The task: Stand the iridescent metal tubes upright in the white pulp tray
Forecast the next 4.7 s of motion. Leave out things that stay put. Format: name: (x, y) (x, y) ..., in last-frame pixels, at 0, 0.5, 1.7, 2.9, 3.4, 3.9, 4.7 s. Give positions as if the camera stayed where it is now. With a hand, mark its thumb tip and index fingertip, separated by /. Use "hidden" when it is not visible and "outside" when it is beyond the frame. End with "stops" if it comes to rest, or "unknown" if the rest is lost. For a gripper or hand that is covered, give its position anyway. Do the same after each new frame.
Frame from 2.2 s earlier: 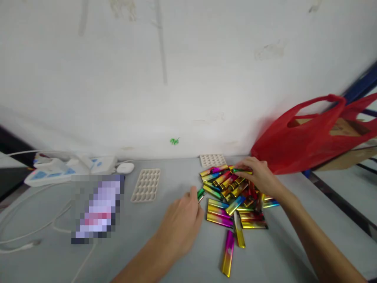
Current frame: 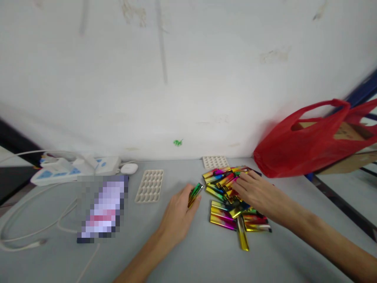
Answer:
green-gold metal tube: (195, 194) (197, 198) (201, 204) (215, 211) (214, 210) (225, 215) (227, 205)
left hand: (198, 196)/(197, 202) (205, 199)/(201, 206) (212, 202)/(206, 217) (221, 214)/(226, 200) (220, 213)/(226, 201) (224, 227)/(228, 211) (215, 216)/(223, 203)
right hand: (242, 189)/(234, 190) (239, 193)/(232, 192) (238, 202)/(235, 197) (233, 204)/(230, 201) (233, 211)/(225, 196) (236, 216)/(228, 213) (236, 196)/(234, 199)

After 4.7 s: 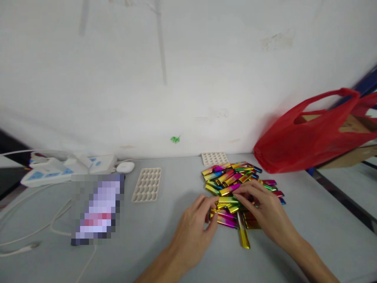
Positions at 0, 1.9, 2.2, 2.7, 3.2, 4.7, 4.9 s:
white pulp tray: (147, 185) (164, 207) (180, 216) (186, 215) (192, 225) (197, 218) (197, 217)
blue-gold metal tube: hidden hidden hidden hidden (208, 183) (195, 187) (195, 185)
left hand: (215, 214)/(223, 201) (172, 196)/(178, 193) (177, 183)/(182, 180) (185, 192)/(187, 195) (193, 200)/(195, 200) (190, 192)/(194, 185) (194, 193)/(195, 183)
right hand: (237, 193)/(234, 197) (164, 227)/(170, 221) (176, 225)/(180, 220) (203, 187)/(199, 185) (212, 184)/(206, 179) (201, 182)/(204, 186) (203, 178)/(202, 182)

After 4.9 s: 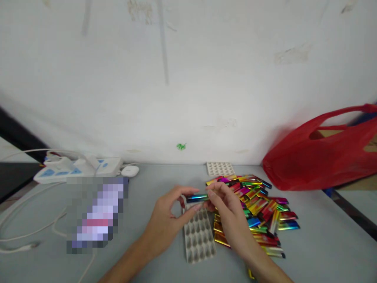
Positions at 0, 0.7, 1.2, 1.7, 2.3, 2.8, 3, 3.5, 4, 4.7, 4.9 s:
white pulp tray: (199, 233) (199, 231) (193, 231) stops
blue-gold metal tube: (199, 197) (207, 202) (213, 206) (209, 205) (213, 198) (207, 213) (203, 222) (203, 214) (203, 212) stops
left hand: (198, 205)/(199, 194) (199, 219)/(196, 195) (195, 222)/(196, 207) (195, 214)/(194, 201) (195, 212)/(197, 206) (188, 211)/(197, 206) (190, 210)/(196, 206) (187, 210)/(197, 206) (192, 209)/(196, 204) stops

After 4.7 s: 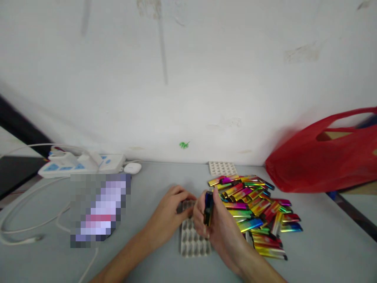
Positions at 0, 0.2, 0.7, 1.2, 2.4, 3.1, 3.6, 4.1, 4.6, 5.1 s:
blue-gold metal tube: (208, 209) (206, 209) (210, 210) (209, 211) (208, 205) (195, 205) (189, 206) (184, 204) stops
left hand: (194, 208)/(198, 206) (194, 208)/(198, 205) (194, 209)/(196, 203) (195, 209)/(195, 205) (195, 214)/(193, 203) (193, 217)/(190, 205) (193, 216)/(191, 205) (193, 215)/(191, 204) (192, 215)/(188, 206) (192, 215)/(186, 207)
right hand: (216, 186)/(202, 212) (210, 189)/(202, 221) (208, 195)/(212, 224) (207, 198)/(210, 226) (209, 194)/(198, 196) (194, 208)/(190, 199) (190, 212)/(182, 202) (190, 210)/(183, 191) (200, 203)/(195, 191) (198, 204)/(199, 185)

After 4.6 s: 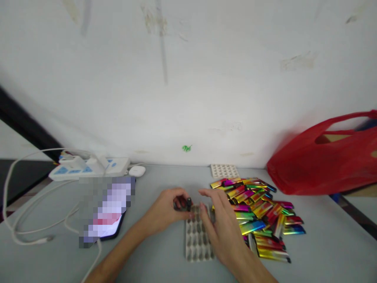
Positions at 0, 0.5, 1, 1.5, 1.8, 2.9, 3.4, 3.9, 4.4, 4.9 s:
white pulp tray: (199, 233) (200, 232) (199, 233) (197, 236) (196, 241) (194, 249) (199, 235) (197, 232) stops
blue-gold metal tube: (188, 204) (188, 203) (188, 203) (187, 205) (186, 209) (186, 213) (186, 205) stops
red-gold metal tube: (217, 184) (216, 184) (200, 192) (200, 192) (199, 195) (198, 198) (212, 202) (206, 206) (208, 209) (210, 210)
left hand: (195, 217)/(191, 208) (196, 216)/(190, 208) (195, 217)/(189, 208) (194, 220)/(188, 210) (192, 225)/(186, 214) (193, 232)/(187, 217) (194, 219)/(189, 211) stops
right hand: (204, 204)/(198, 193) (201, 206)/(202, 187) (203, 207)/(192, 200) (201, 208)/(195, 196) (200, 205)/(195, 194) (202, 205)/(193, 186) (204, 191)/(203, 191) (208, 191)/(200, 214) (208, 194)/(211, 223) (209, 198)/(214, 225)

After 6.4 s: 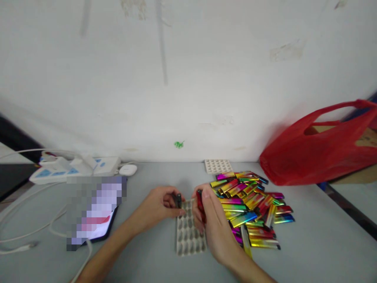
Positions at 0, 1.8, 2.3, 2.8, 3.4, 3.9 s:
blue-gold metal tube: (214, 192) (214, 192) (207, 191) (199, 197) stops

